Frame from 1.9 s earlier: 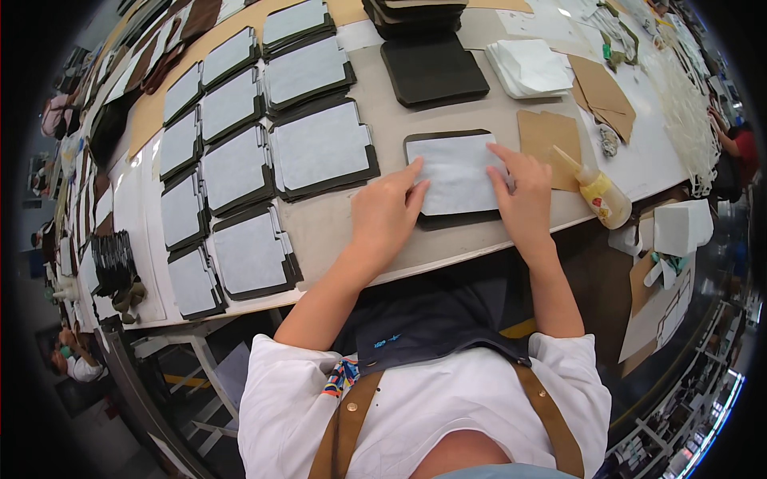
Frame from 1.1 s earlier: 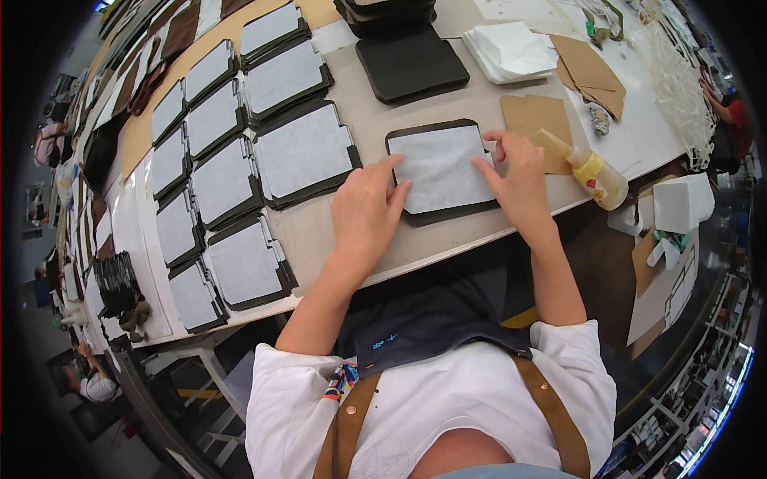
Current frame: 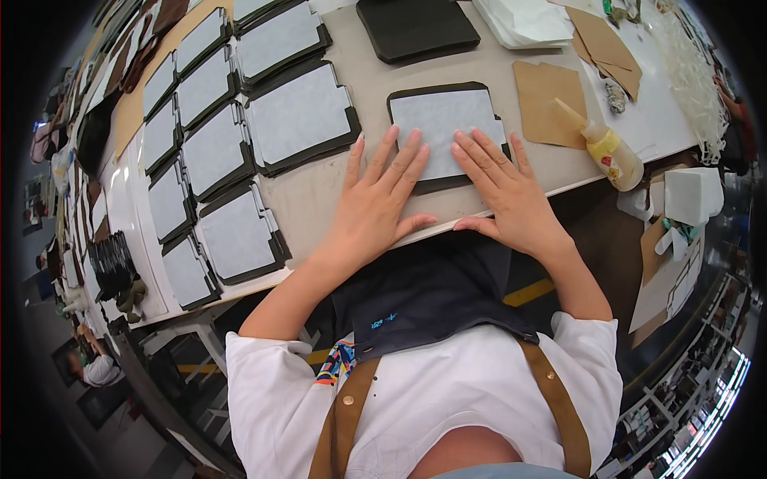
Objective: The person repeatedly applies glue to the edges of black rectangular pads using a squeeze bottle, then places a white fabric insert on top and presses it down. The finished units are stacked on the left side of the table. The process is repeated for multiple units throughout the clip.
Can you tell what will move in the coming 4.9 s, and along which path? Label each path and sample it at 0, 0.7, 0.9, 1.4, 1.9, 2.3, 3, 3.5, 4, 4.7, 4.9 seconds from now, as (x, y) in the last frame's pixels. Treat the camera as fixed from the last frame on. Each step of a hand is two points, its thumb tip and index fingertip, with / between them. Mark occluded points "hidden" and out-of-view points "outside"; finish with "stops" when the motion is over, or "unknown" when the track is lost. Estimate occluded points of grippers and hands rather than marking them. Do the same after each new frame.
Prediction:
white fabric insert: (445, 131) (445, 131) (445, 131) (443, 131) (435, 145) (298, 51) (278, 40) stops
black rectangular pad: (446, 135) (446, 135) (446, 135) (445, 134) (436, 148) (298, 51) (281, 43) stops
glue squeeze bottle with yellow label: (612, 157) (612, 157) (612, 157) (612, 157) (612, 157) (612, 157) (611, 156) (636, 153) (580, 135) (570, 132) (569, 132)
left hand: (430, 221)/(426, 147) (411, 211)/(411, 157) (393, 185)/(392, 155) (377, 178)/(384, 168) (400, 134)/(417, 146) (257, 41)/(268, 43) (260, 125)/(234, 102) (354, 121)/(354, 99) (345, 119)/(353, 104) (339, 117)/(348, 104) (338, 118)/(349, 103)
right hand: (458, 227)/(457, 146) (486, 180)/(509, 112) (490, 170)/(493, 145) (461, 188)/(461, 189) (454, 200)/(457, 198) (520, 168)/(524, 156) (623, 156)/(646, 151) (652, 168)/(659, 150) (587, 147)/(618, 122) (576, 140)/(609, 116) (572, 141)/(608, 116)

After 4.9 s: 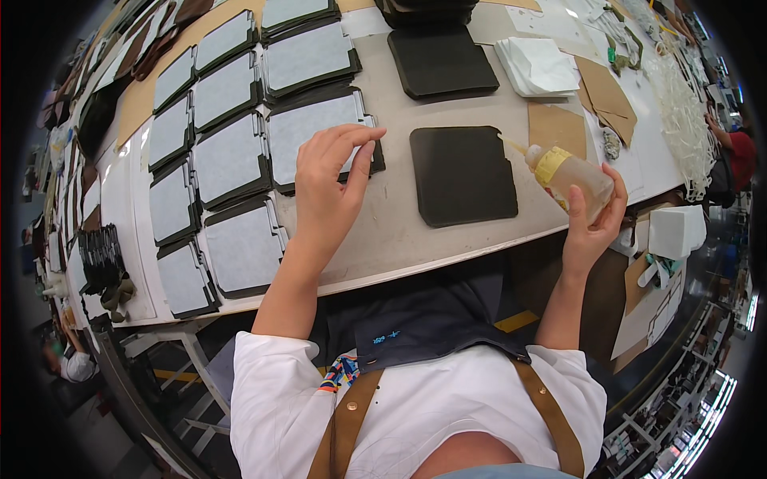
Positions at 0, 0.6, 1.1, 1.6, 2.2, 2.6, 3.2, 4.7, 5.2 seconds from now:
glue squeeze bottle with yellow label: (570, 178) (530, 178) (510, 156) (499, 126) (503, 164) (593, 134) (579, 128) (591, 172) (591, 191)
left hand: (366, 147)/(378, 134) (367, 146)/(376, 134) (360, 142)/(370, 130) (360, 141)/(369, 129) (358, 141)/(369, 129) (356, 139)/(366, 126) (353, 139)/(363, 127) stops
right hand: (572, 186)/(605, 165) (527, 190)/(568, 157) (519, 175)/(567, 124) (517, 137)/(531, 78) (529, 175)/(526, 111) (635, 146)/(595, 106) (600, 131)/(607, 100) (607, 186)/(612, 132) (611, 206)/(612, 149)

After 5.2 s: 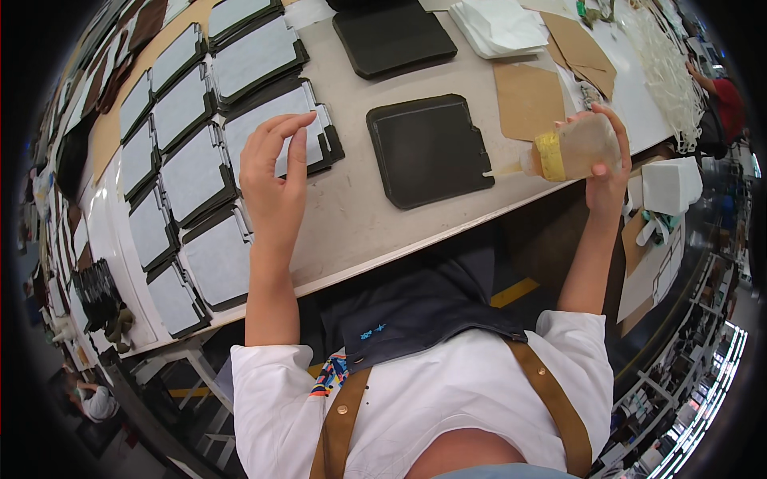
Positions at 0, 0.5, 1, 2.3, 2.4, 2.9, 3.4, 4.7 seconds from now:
glue squeeze bottle with yellow label: (570, 151) (569, 222) (537, 234) (593, 156) stops
white fabric insert: hidden hidden hidden (496, 17) (489, 18) (636, 17) (375, 135) (431, 145)
left hand: (302, 132)/(310, 119) (300, 130)/(310, 119) (301, 131)/(310, 118) (307, 132)/(314, 120) (308, 133)/(315, 121) (336, 143)/(335, 118) (333, 128)/(368, 108) (395, 162)/(391, 134)
right hand: (596, 165)/(591, 103) (583, 246)/(610, 213) (538, 267)/(590, 224) (490, 29)/(503, 21) (488, 25)/(499, 27) (654, 26)/(644, 19) (454, 167)/(468, 139) (469, 123)/(476, 129)

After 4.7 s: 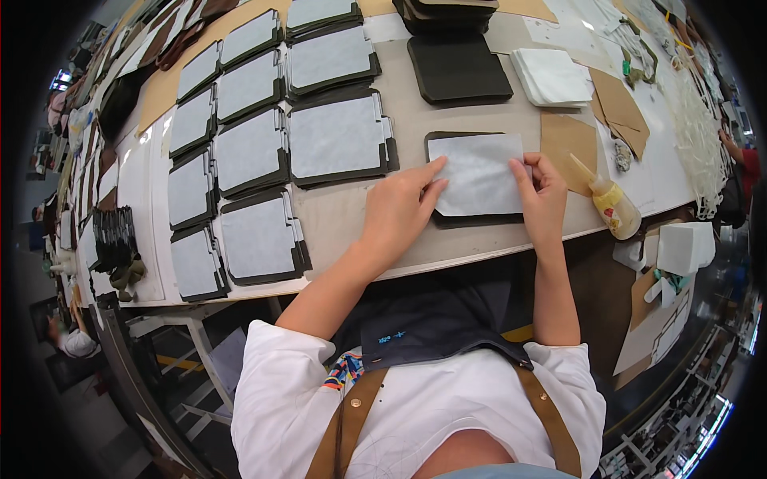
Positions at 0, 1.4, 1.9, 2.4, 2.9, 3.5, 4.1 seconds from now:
left hand: (442, 184)/(443, 158) (440, 188)/(437, 160) (432, 188)/(429, 159) (437, 204)/(427, 147) (444, 266)/(453, 197) (424, 219)/(417, 179) (447, 208)/(433, 158)
right hand: (513, 162)/(518, 168) (506, 172)/(510, 158) (514, 177)/(523, 152) (489, 207)/(520, 143) (476, 263)/(499, 190) (484, 228)/(490, 205) (486, 225)/(488, 221)

